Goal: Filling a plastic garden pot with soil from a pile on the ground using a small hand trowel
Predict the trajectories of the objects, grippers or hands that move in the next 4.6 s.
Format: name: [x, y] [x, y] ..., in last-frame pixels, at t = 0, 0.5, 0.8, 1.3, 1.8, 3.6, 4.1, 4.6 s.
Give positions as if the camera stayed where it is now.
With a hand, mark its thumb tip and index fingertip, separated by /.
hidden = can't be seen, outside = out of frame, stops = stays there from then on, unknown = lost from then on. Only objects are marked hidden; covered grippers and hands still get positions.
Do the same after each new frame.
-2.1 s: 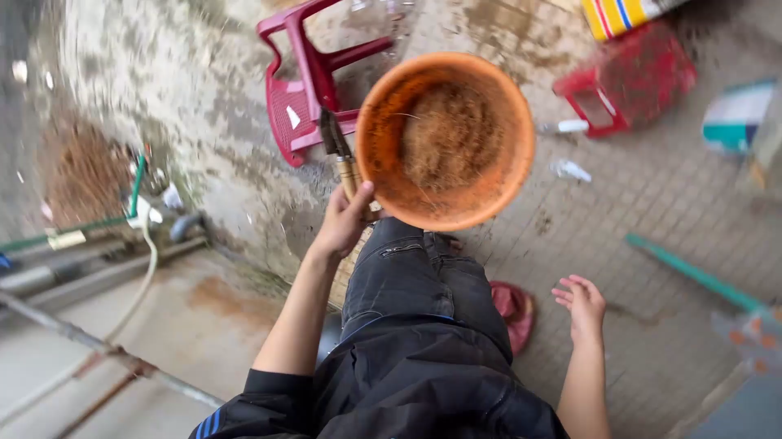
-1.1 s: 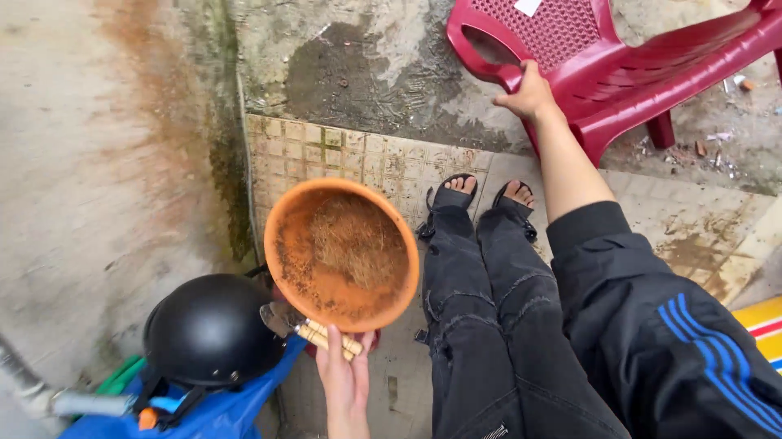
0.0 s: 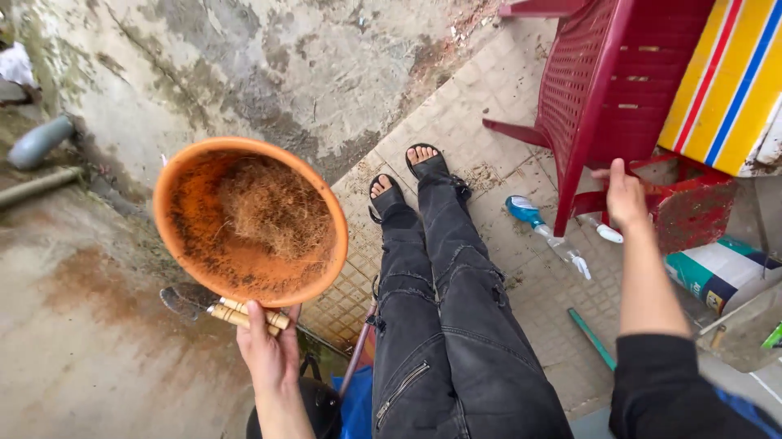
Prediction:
orange plastic garden pot: [250, 221] [84, 283] outside hidden hidden hidden hidden hidden
dark red plastic chair: [605, 91] [673, 70] [673, 70] hidden hidden hidden hidden hidden
narrow wooden-handled hand trowel: [213, 311] [27, 428] outside hidden hidden hidden hidden outside
wide wooden-handled hand trowel: [220, 301] [38, 412] outside hidden hidden hidden hidden outside
left hand: [251, 303]/[254, 288] [84, 410]/[110, 371] outside unknown
right hand: [618, 158]/[591, 175] [545, 233]/[596, 183] [421, 214]/[417, 159] outside unknown

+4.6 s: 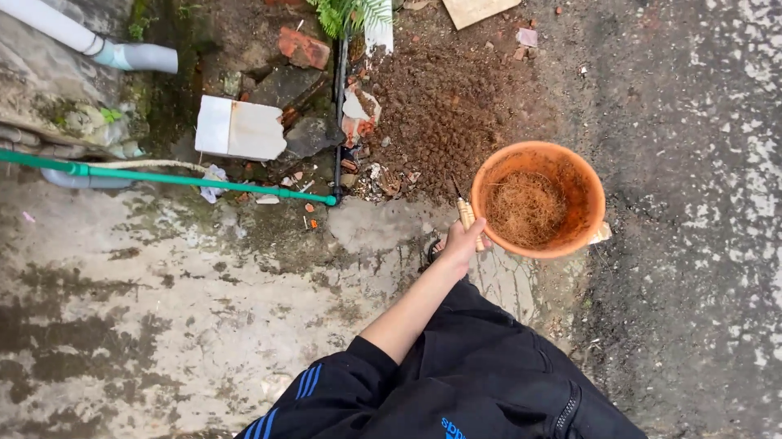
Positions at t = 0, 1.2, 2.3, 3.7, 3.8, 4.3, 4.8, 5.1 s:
orange plastic garden pot: [538, 199] [508, 98] [468, 148] [478, 149] stops
narrow wooden-handled hand trowel: [461, 202] [470, 154] [440, 139] [427, 135] [420, 138] [412, 140] [416, 137] [421, 135]
wide wooden-handled hand trowel: [467, 204] [474, 150] [442, 140] [472, 110] [470, 110] [450, 112] [450, 113] [444, 117]
left hand: [482, 222]/[480, 226] [497, 145]/[501, 154] [447, 146]/[448, 148] [429, 140]/[427, 144] [421, 143]/[421, 148] [413, 145]/[409, 147] [416, 141]/[412, 143] [421, 140]/[420, 142]

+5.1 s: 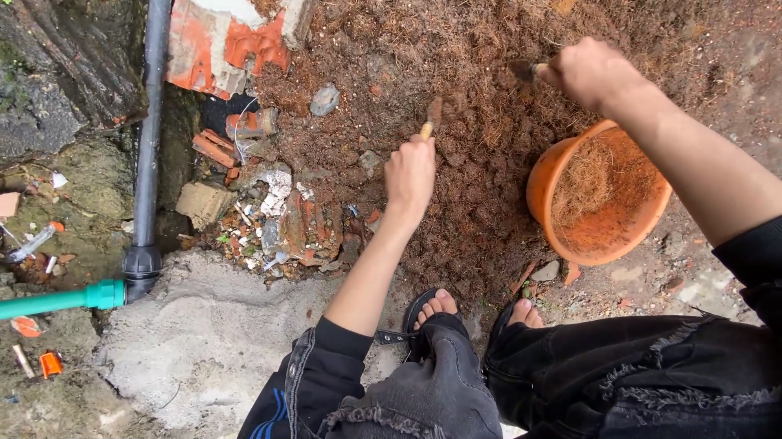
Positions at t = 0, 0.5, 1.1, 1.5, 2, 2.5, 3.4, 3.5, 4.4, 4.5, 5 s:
orange plastic garden pot: [601, 195] [601, 195] [601, 195] [601, 195] [633, 208] [678, 239] stops
narrow wooden-handled hand trowel: [429, 123] [455, 123] [565, 160] [565, 194] [613, 248] [472, 183] [505, 195] [504, 192] [544, 207] [582, 217] [680, 251]
wide wooden-handled hand trowel: [534, 71] [516, 104] [675, 132] [699, 189] [721, 208] [761, 207] [566, 206] [566, 203] [607, 221] [649, 236] [781, 295]
left hand: [428, 143]/[421, 146] [452, 140]/[451, 132] [563, 184]/[541, 190] [563, 210]/[549, 213] [601, 250]/[580, 274] [466, 203]/[460, 212] [506, 208]/[491, 225] [505, 207]/[491, 224] [536, 227]/[523, 230] [574, 237]/[552, 248] [673, 256]/[627, 269]
right hand: [540, 73]/[569, 100] [513, 101]/[539, 131] [687, 141]/[735, 183] [713, 201]/[722, 226] [742, 229]/[704, 240] [773, 221]/outside [577, 222]/[578, 234] [573, 219]/[572, 231] [624, 228]/[617, 248] [670, 246]/[659, 259] outside

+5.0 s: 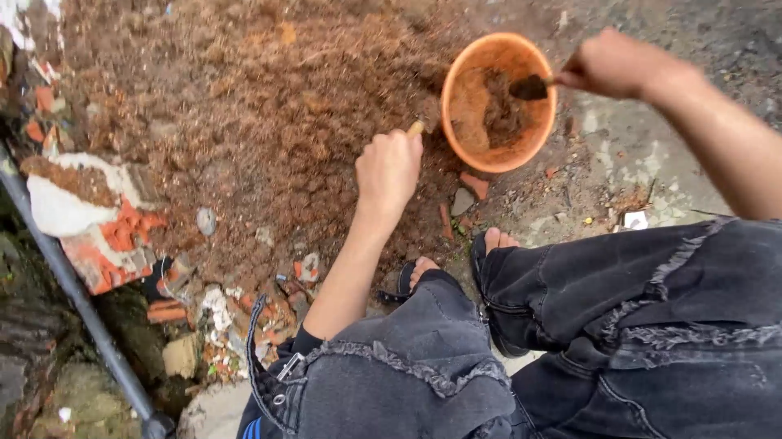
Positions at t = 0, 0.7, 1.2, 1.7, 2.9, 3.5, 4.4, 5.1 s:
narrow wooden-handled hand trowel: [420, 123] [288, 186] [319, 167] [347, 151] [334, 233] [345, 217] [350, 197] [393, 148]
wide wooden-handled hand trowel: [542, 84] [350, 131] [357, 140] [383, 125] [409, 162] [398, 156] [379, 173] [433, 107]
left hand: [417, 131]/[408, 163] [296, 199]/[294, 211] [322, 188]/[321, 181] [358, 179]/[355, 186] [344, 241]/[350, 257] [351, 222]/[365, 235] [366, 213]/[361, 219] [406, 174]/[402, 182]
right hand: [550, 84]/[572, 95] [365, 133]/[378, 139] [367, 141]/[382, 157] [398, 132]/[411, 149] [430, 172]/[439, 175] [414, 168]/[422, 175] [393, 175]/[402, 187] [456, 103]/[468, 125]

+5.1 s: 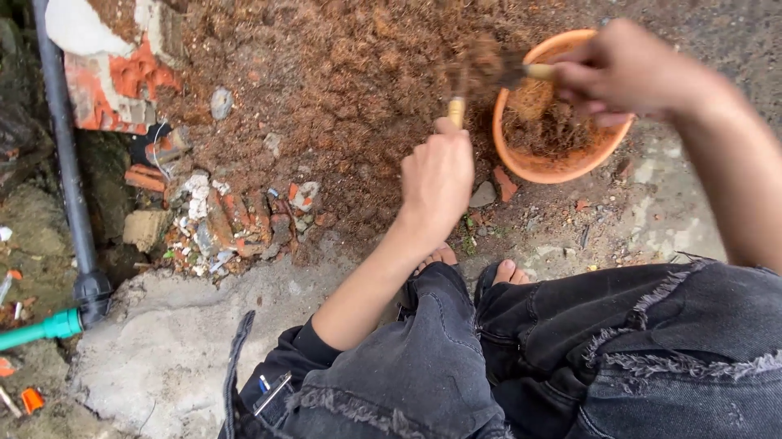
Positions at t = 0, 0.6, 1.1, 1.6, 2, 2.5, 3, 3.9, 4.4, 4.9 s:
narrow wooden-handled hand trowel: [458, 100] [375, 112] [362, 173] [385, 164] [385, 166] [389, 155] [511, 110] [331, 142] [362, 124] [403, 99]
wide wooden-handled hand trowel: [523, 71] [544, 36] [436, 130] [437, 144] [432, 145] [435, 134] [607, 76] [427, 53] [400, 105] [459, 62]
left hand: [459, 135]/[450, 143] [374, 132]/[373, 130] [371, 183]/[374, 202] [398, 181]/[396, 193] [396, 184]/[393, 193] [397, 172]/[400, 185] [504, 133]/[494, 140] [331, 148]/[335, 183] [366, 139]/[368, 155] [414, 125]/[405, 138]
right hand: [552, 76]/[551, 108] [577, 49]/[565, 51] [454, 148]/[460, 147] [449, 153]/[456, 166] [443, 155]/[452, 169] [450, 145]/[453, 155] [643, 79]/[645, 104] [453, 56]/[455, 61] [413, 116]/[420, 120] [481, 66]/[479, 77]

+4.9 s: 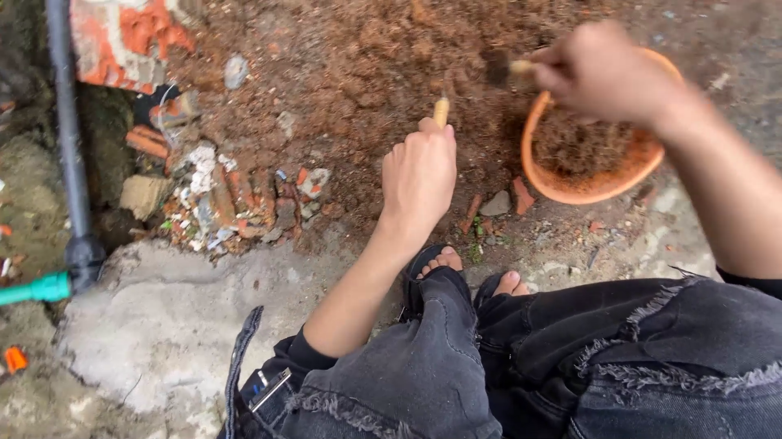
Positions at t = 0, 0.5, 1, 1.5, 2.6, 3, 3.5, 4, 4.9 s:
narrow wooden-handled hand trowel: [442, 100] [562, 128] [538, 142] [538, 143] [346, 156] [368, 132] [569, 128] [546, 135] [553, 147]
wide wooden-handled hand trowel: [510, 67] [650, 182] [599, 164] [627, 143] [385, 124] [419, 100] [670, 122] [625, 144] [644, 163]
left hand: [450, 130]/[438, 142] [540, 157]/[551, 130] [529, 162]/[510, 166] [527, 159]/[506, 168] [352, 174]/[355, 187] [375, 158]/[368, 164] [555, 149]/[539, 152] [540, 154]/[520, 158] [546, 158]/[528, 158]
right hand: [535, 75]/[528, 86] [675, 190]/[669, 185] [615, 182]/[609, 174] [634, 160]/[634, 158] [395, 130]/[400, 139] [445, 102]/[462, 126] [690, 142]/[683, 134] [652, 151]/[635, 157] [658, 169]/[651, 158]

